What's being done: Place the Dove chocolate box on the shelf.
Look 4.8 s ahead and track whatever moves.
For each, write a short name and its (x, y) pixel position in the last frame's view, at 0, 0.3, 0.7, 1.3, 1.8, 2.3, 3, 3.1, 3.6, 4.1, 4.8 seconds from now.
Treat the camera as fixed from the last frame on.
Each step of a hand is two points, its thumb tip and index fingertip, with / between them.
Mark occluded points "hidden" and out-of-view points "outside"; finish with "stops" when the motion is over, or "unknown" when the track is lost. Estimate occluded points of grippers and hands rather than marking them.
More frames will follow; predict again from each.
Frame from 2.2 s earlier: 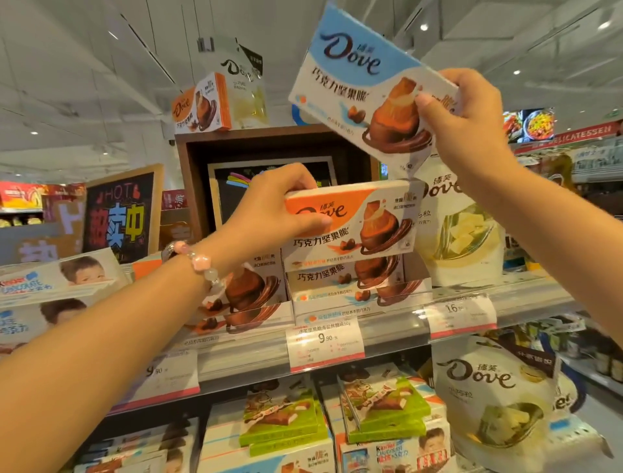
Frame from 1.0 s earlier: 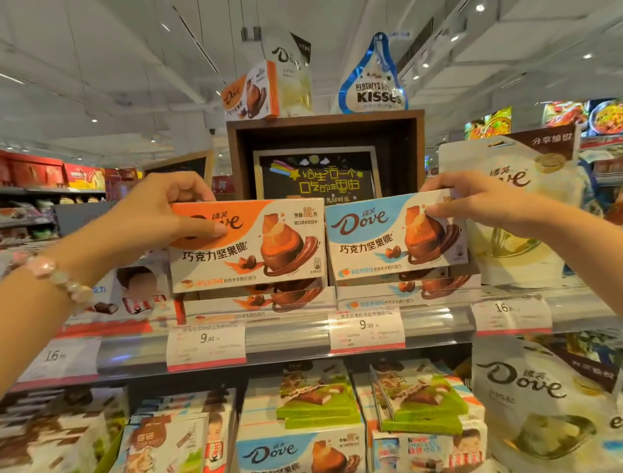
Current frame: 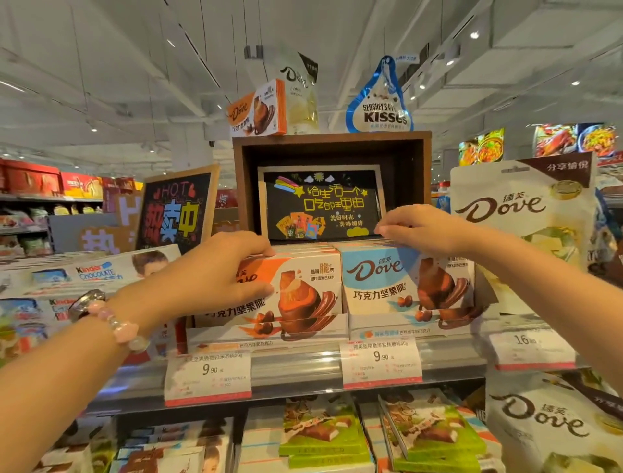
orange and white Dove chocolate box: hidden hidden (392, 236) (388, 177) (373, 178) (383, 193) (322, 198) (311, 195) (265, 224) (262, 255) hidden
blue and white Dove chocolate box: hidden hidden hidden hidden hidden (280, 235) (228, 149) (221, 148) (204, 163) (220, 162) (337, 191)
left hand: (280, 288)/(280, 262) (280, 288)/(280, 263) (282, 233)/(275, 251) (306, 245)/(278, 258) (318, 252)/(271, 268) (285, 228)/(267, 232) (198, 140)/(190, 128) (186, 141)/(181, 128) (173, 158)/(171, 140) (186, 158)/(181, 143) (327, 200)/(313, 153)
right hand: (375, 229)/(370, 236) (361, 245)/(366, 260) (370, 207)/(380, 227) (395, 128)/(394, 156) (377, 126)/(379, 157) (354, 148)/(357, 155) (300, 149)/(301, 154) (295, 148)/(289, 152) (236, 199)/(221, 194) (242, 246)/(252, 247) (379, 179)/(358, 138)

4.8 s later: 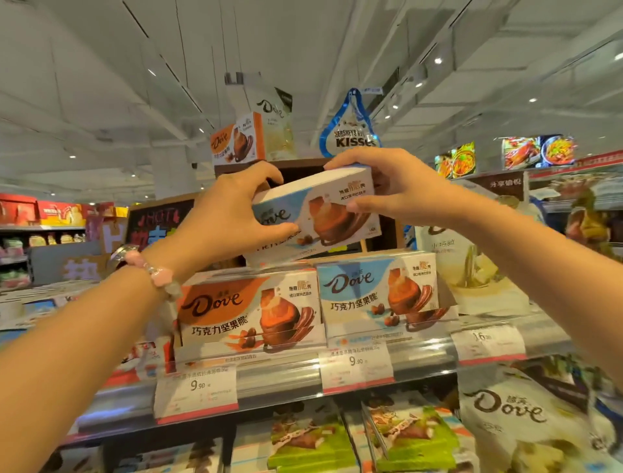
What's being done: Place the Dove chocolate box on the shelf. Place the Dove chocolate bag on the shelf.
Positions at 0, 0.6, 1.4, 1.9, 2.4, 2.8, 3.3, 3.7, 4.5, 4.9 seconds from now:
blue and white Dove chocolate box: (310, 215) (393, 246) (381, 294) stops
white Dove chocolate bag: (474, 254) (474, 254) (474, 254) (474, 254) (474, 254) (480, 246) (541, 234) (612, 219) outside outside
brown and gold Hershey's Kisses bag: (589, 222) (589, 222) (589, 222) (589, 222) (589, 222) outside outside outside outside outside
left hand: (301, 223)/(287, 183) (351, 246)/(344, 214) (333, 262)/(340, 265) (370, 236)/(366, 242) (437, 210)/(404, 188) (435, 201)/(416, 198) (476, 174)/(482, 163) (537, 147)/(541, 136) outside outside
right hand: (345, 204)/(324, 169) (398, 238)/(374, 205) (381, 286)/(355, 252) (421, 231)/(414, 219) (567, 209)/(562, 195) (577, 205)/(585, 188) (595, 189)/(583, 188) outside outside outside/(621, 413)

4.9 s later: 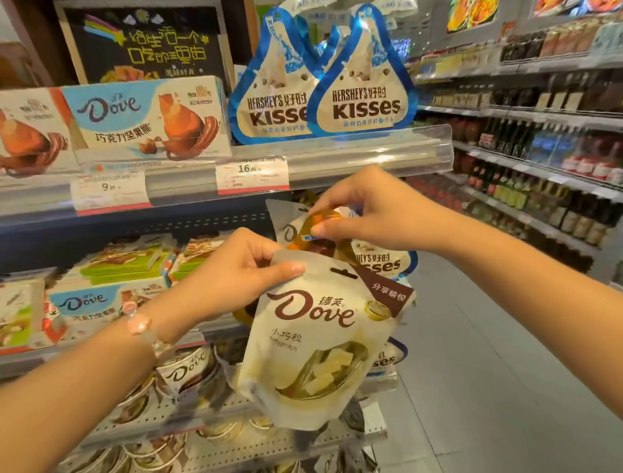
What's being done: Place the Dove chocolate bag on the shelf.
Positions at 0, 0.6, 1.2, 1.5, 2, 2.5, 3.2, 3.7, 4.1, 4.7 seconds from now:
white Dove chocolate bag: (319, 339) (303, 328) (290, 329) (301, 325) (317, 346) (294, 332) (258, 329) (260, 326) (264, 320) (337, 335)
brown and gold Hershey's Kisses bag: (316, 239) (286, 250) (288, 252) (308, 251) (326, 272) (328, 255) (324, 252) (313, 254) (306, 251) (342, 219)
white Dove chocolate bag: (297, 219) (310, 228) (368, 261) (387, 289) (385, 316) (375, 292) (360, 271) (343, 276) (346, 274) (336, 266)
left hand: (305, 265)/(309, 275) (284, 271)/(287, 279) (273, 271)/(279, 279) (290, 268)/(295, 281) (315, 290)/(316, 306) (281, 280)/(286, 285) (247, 291)/(254, 293) (249, 290)/(256, 293) (247, 283)/(254, 285) (311, 287)/(315, 290)
right hand: (309, 223)/(303, 223) (321, 251)/(327, 240) (375, 219)/(367, 229) (344, 265)/(336, 255) (344, 282)/(345, 280) (343, 253)/(372, 260) (339, 223)/(354, 240) (333, 235)/(339, 247) (331, 225)/(343, 221) (352, 245)/(354, 244)

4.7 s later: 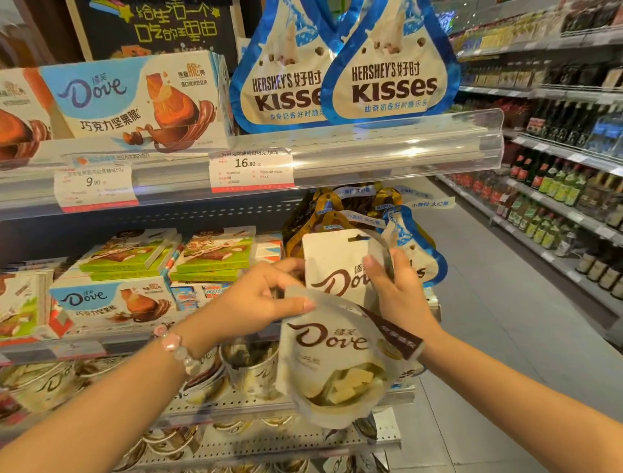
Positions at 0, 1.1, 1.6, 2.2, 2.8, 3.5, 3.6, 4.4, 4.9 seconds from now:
white Dove chocolate bag: (343, 358) (337, 343) (334, 336) (318, 314) (291, 304) (299, 328) (304, 333) (342, 411) (325, 431)
white Dove chocolate bag: (346, 278) (344, 266) (345, 252) (327, 224) (299, 216) (291, 229) (292, 232) (326, 342) (345, 386)
blue and white Hershey's Kisses bag: (411, 249) (400, 256) (449, 237) (417, 77) (311, 45) (299, 70) stops
left hand: (314, 303)/(319, 307) (320, 287)/(329, 292) (320, 272)/(322, 281) (302, 251)/(304, 262) (271, 247)/(256, 267) (269, 258)/(276, 267) (275, 266)/(285, 271) (315, 361)/(319, 370) (312, 392)/(301, 413)
right hand: (366, 254)/(368, 253) (391, 246)/(403, 238) (448, 224)/(468, 227) (408, 63)/(423, 47) (307, 29)/(321, 21) (363, 166)/(356, 151) (347, 231)/(344, 207) (368, 355)/(372, 366) (405, 368)/(382, 364)

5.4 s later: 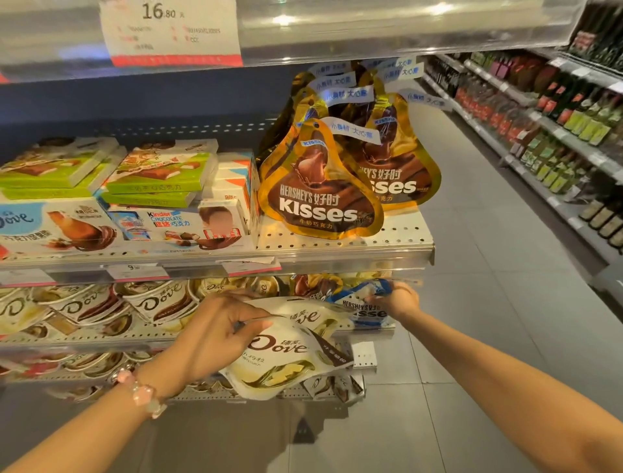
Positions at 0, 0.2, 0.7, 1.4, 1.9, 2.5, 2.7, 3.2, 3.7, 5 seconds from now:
white Dove chocolate bag: (280, 356) (276, 353) (239, 335) (203, 284) (223, 274) (271, 262) (275, 268) (256, 302) (243, 335) (223, 359)
white Dove chocolate bag: (302, 317) (303, 312) (255, 273) (225, 195) (255, 184) (288, 165) (289, 174) (271, 223) hidden hidden
blue and white Hershey's Kisses bag: (362, 304) (365, 305) (359, 299) outside outside outside outside outside stops
brown and gold Hershey's Kisses bag: (316, 288) (316, 288) (316, 288) (316, 288) (316, 288) (316, 288) (316, 288) (316, 288) (316, 288) (308, 316)
left hand: (272, 318)/(268, 332) (273, 314)/(262, 333) (227, 282)/(205, 298) (190, 208)/(163, 237) (218, 195)/(194, 230) (260, 176)/(245, 211) (260, 185)/(248, 218) (243, 236)/(201, 266) (228, 286)/(218, 306) (211, 316)/(215, 327)
right hand: (364, 296)/(380, 288) (369, 295)/(378, 291) (362, 275)/(366, 269) outside/(341, 6) outside outside outside outside (341, 297)/(338, 291) (316, 300)/(320, 290)

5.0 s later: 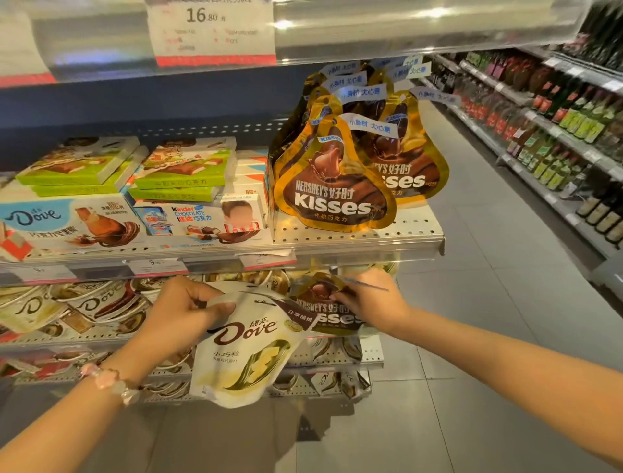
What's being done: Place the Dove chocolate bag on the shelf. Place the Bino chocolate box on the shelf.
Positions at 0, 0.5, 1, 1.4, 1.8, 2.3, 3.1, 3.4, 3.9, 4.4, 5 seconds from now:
white Dove chocolate bag: (247, 346) (273, 336) (295, 321) (298, 320) (314, 313) (331, 303) (377, 290) (377, 287) (369, 285) (372, 287) hidden
white Dove chocolate bag: hidden hidden hidden hidden hidden hidden (313, 298) (317, 289) (317, 286) (316, 285) hidden
brown and gold Hershey's Kisses bag: (326, 304) (387, 212) (404, 187) (396, 189) (404, 189) stops
left hand: (234, 306)/(239, 316) (257, 293)/(251, 313) (276, 279)/(273, 290) (280, 275)/(285, 279) (297, 264)/(297, 276) (315, 265)/(321, 272) (299, 289)/(312, 289) (304, 280)/(315, 278) (297, 281)/(308, 278) (300, 292)/(302, 280) (229, 249)/(236, 258)
right hand: (331, 291)/(334, 282) (395, 196)/(390, 181) (417, 167)/(416, 158) (405, 180)/(421, 150) (427, 188)/(462, 154) (360, 304)/(368, 281) (400, 271)/(402, 279) (398, 272)/(399, 281) (391, 272)/(393, 276) (396, 295)/(419, 288) (309, 300)/(313, 300)

